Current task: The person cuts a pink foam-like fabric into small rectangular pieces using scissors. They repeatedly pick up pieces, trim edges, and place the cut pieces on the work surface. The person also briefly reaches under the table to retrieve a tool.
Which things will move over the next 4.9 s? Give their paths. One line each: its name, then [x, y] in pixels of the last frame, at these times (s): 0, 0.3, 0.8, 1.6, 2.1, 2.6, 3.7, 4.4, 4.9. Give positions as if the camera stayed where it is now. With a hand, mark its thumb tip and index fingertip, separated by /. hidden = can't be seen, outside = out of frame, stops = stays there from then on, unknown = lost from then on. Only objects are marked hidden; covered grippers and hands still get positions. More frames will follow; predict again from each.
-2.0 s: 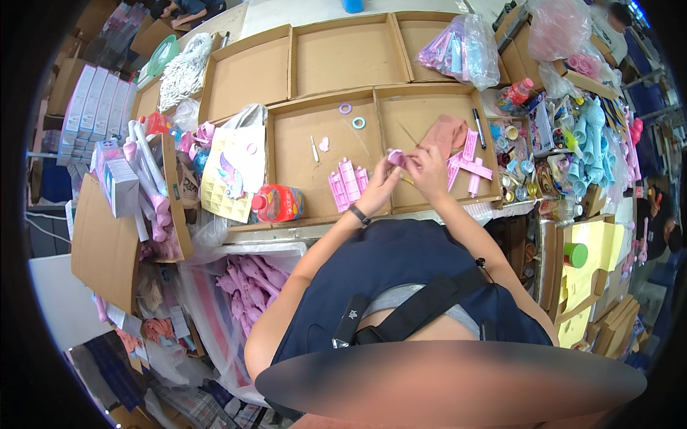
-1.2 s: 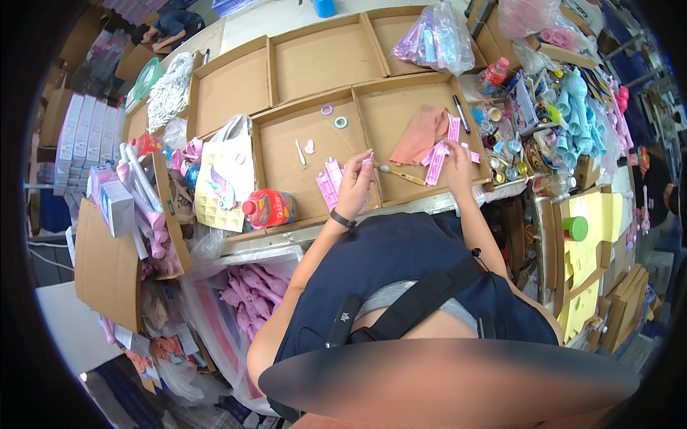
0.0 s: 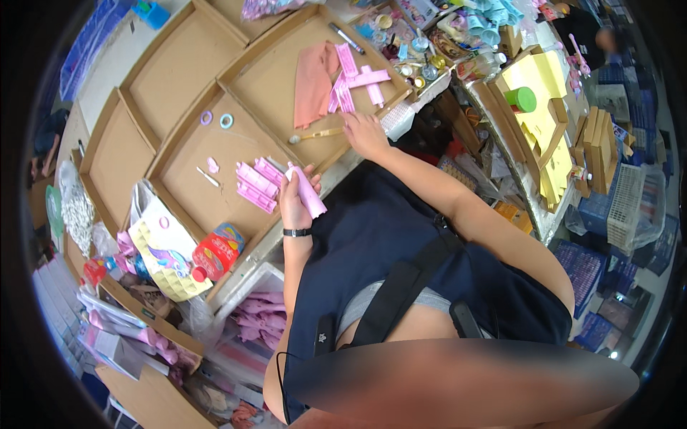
pink curved plastic toy part: [307, 192] [313, 200] [356, 202] [402, 199] [402, 216] [397, 224] [401, 226] [399, 224] [397, 237]
left hand: [293, 174]/[296, 167] [297, 183]/[300, 176] [358, 185]/[351, 173] [403, 198]/[399, 193] [400, 210]/[397, 206] [393, 217]/[391, 213] [401, 224]/[399, 220] [400, 223]/[398, 218] [395, 225]/[393, 221]
right hand: [347, 129]/[344, 112] [349, 128]/[345, 115] [420, 164]/[416, 156] [470, 120]/[473, 126] [474, 116]/[478, 121] [487, 97]/[477, 98] [500, 100]/[492, 98] [501, 110]/[494, 107] [495, 108]/[489, 104]

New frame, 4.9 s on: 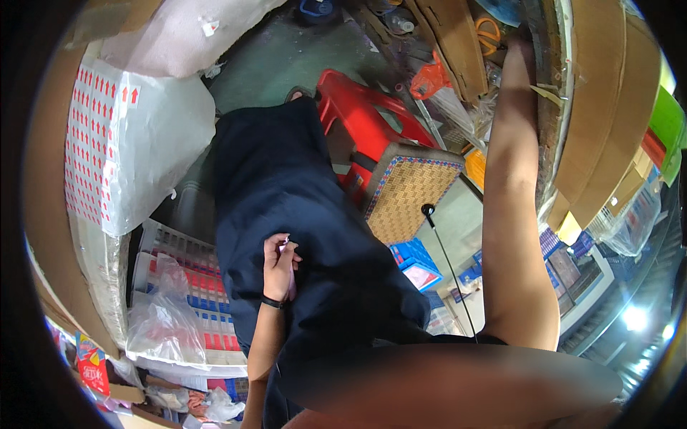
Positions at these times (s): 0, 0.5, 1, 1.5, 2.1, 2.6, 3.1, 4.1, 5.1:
pink curved plastic toy part: [290, 270] [291, 272] [144, 405] hidden hidden hidden hidden hidden hidden
yellow-handled pliers: hidden hidden hidden hidden hidden hidden hidden [411, 307] [75, 351]
left hand: [288, 246]/[285, 236] [288, 247]/[285, 236] [139, 358]/[116, 344] unknown
right hand: [529, 35]/[518, 23] [506, 28]/[498, 20] [453, 82]/[460, 77] [454, 81]/[460, 75] [491, 87]/[497, 77] [427, 33]/[427, 24] [419, 21]/[422, 10] [412, 352]/[413, 354] unknown

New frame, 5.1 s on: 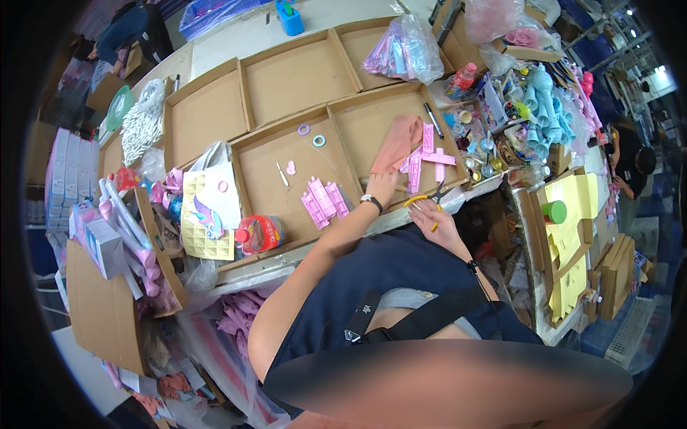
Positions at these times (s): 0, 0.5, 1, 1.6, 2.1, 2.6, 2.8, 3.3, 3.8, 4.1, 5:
pink curved plastic toy part: [371, 192] [357, 194] [365, 212] [368, 218] [358, 211] [359, 211] [348, 213] [365, 213] [364, 212] [368, 205] [358, 174]
yellow-handled pliers: [428, 203] [406, 178] [379, 183] [388, 182] [381, 178] [378, 182] [409, 153] [380, 181] [375, 183] [381, 178] [408, 184]
left hand: [393, 185]/[394, 172] [367, 184]/[365, 180] [361, 189]/[360, 178] [361, 191]/[368, 179] [347, 187]/[352, 172] [355, 186]/[358, 174] [340, 188]/[347, 180] [360, 189]/[361, 175] [360, 189]/[357, 175] [347, 186]/[350, 168] [333, 171]/[344, 165]
right hand: [426, 211]/[419, 195] [400, 197]/[399, 185] [387, 193]/[385, 176] [396, 189]/[390, 176] [387, 182]/[385, 168] [384, 190]/[380, 180] [394, 173]/[393, 166] [388, 188]/[384, 174] [383, 190]/[384, 178] [386, 190]/[382, 180] [413, 208]/[403, 205]

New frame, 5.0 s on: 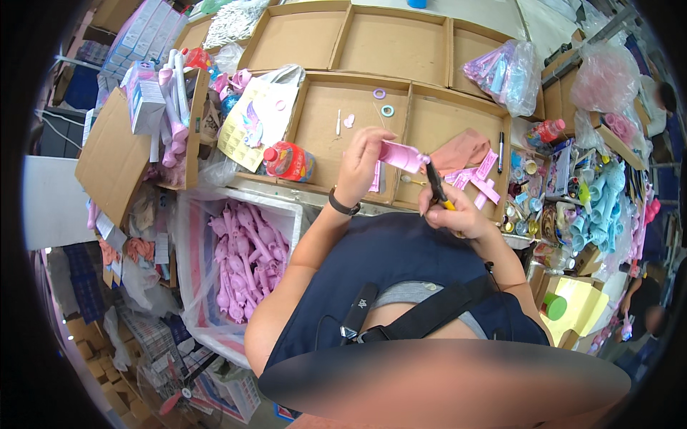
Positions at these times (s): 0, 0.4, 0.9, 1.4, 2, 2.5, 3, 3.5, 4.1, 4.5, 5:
pink curved plastic toy part: [400, 157] [417, 165] [399, 136] [407, 160] [397, 139] [376, 170] [374, 158] [374, 178] [382, 187] [397, 172] [386, 158]
yellow-handled pliers: [439, 192] [441, 157] [418, 185] [438, 167] [449, 161] [449, 203] [449, 197] [428, 174] [420, 170] [426, 170] [420, 201]
left hand: [378, 140]/[392, 141] [407, 197]/[414, 156] [395, 150]/[383, 119] [392, 151]/[404, 150] [388, 161]/[382, 159] [374, 148]/[360, 146] [374, 166]/[370, 156] [378, 162]/[384, 147] [388, 166]/[403, 145] [406, 183]/[384, 144] [378, 126]/[390, 128]
right hand: [430, 216]/[423, 208] [430, 174]/[424, 162] [413, 195]/[416, 186] [428, 188]/[425, 181] [437, 175]/[438, 172] [451, 191]/[443, 193] [442, 192]/[439, 189] [424, 189]/[431, 169] [425, 182]/[426, 162] [422, 188]/[422, 174] [421, 223]/[415, 213]

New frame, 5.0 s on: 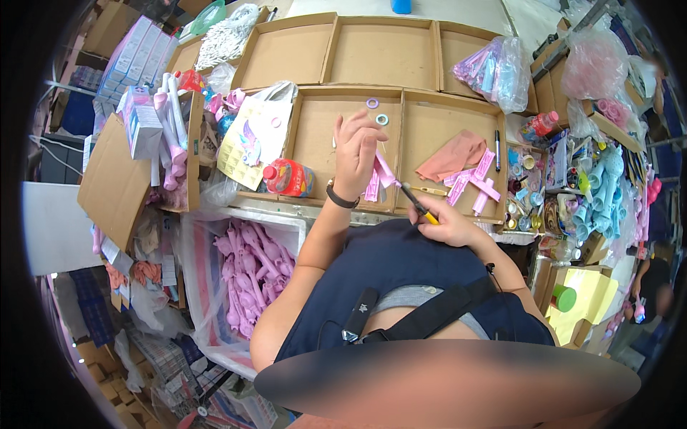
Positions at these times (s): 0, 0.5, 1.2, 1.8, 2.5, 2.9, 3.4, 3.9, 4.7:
pink curved plastic toy part: [382, 168] [420, 179] [425, 177] [416, 170] [406, 162] [419, 156] [422, 181] [383, 124] [337, 133]
yellow-handled pliers: [420, 207] [433, 169] [429, 196] [435, 167] [429, 186] [440, 177] [440, 175] [432, 179] [433, 194]
left hand: [372, 137]/[384, 138] [413, 189]/[417, 168] [417, 183]/[420, 162] [410, 165]/[418, 165] [398, 143]/[402, 127] [393, 156]/[406, 138] [408, 160]/[418, 151] [396, 144]/[392, 125] [360, 138]/[346, 134]
right hand: [422, 229]/[416, 219] [426, 187]/[422, 179] [427, 209]/[418, 199] [429, 188]/[429, 181] [426, 206]/[425, 199] [434, 191]/[434, 186] [436, 197]/[435, 191] [428, 201]/[429, 196] [426, 210]/[428, 204]

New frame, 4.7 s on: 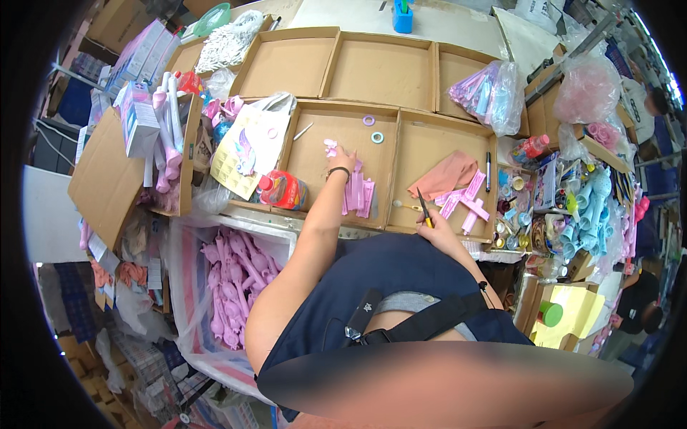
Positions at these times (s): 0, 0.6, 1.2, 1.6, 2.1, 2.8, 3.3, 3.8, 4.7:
pink curved plastic toy part: [332, 148] [377, 182] [398, 194] [398, 198] [379, 154] [411, 193] [406, 188] [386, 148] [403, 203]
yellow-handled pliers: [425, 212] [422, 194] [421, 190] [422, 186] [412, 215] [429, 190] [430, 206] [416, 209] [429, 200]
left hand: [354, 154]/[340, 149] [381, 182]/[383, 160] [405, 201]/[409, 170] [400, 196]/[404, 170] [376, 165]/[371, 135] [405, 224]/[401, 172] [399, 177]/[404, 163] [380, 166]/[369, 134] [380, 172]/[402, 166]
right hand: [417, 228]/[420, 222] [414, 210]/[421, 196] [414, 199]/[421, 185] [421, 199]/[425, 188] [410, 231]/[408, 223] [422, 209]/[423, 201] [424, 225]/[422, 213] [416, 224]/[417, 214] [423, 219]/[427, 212]

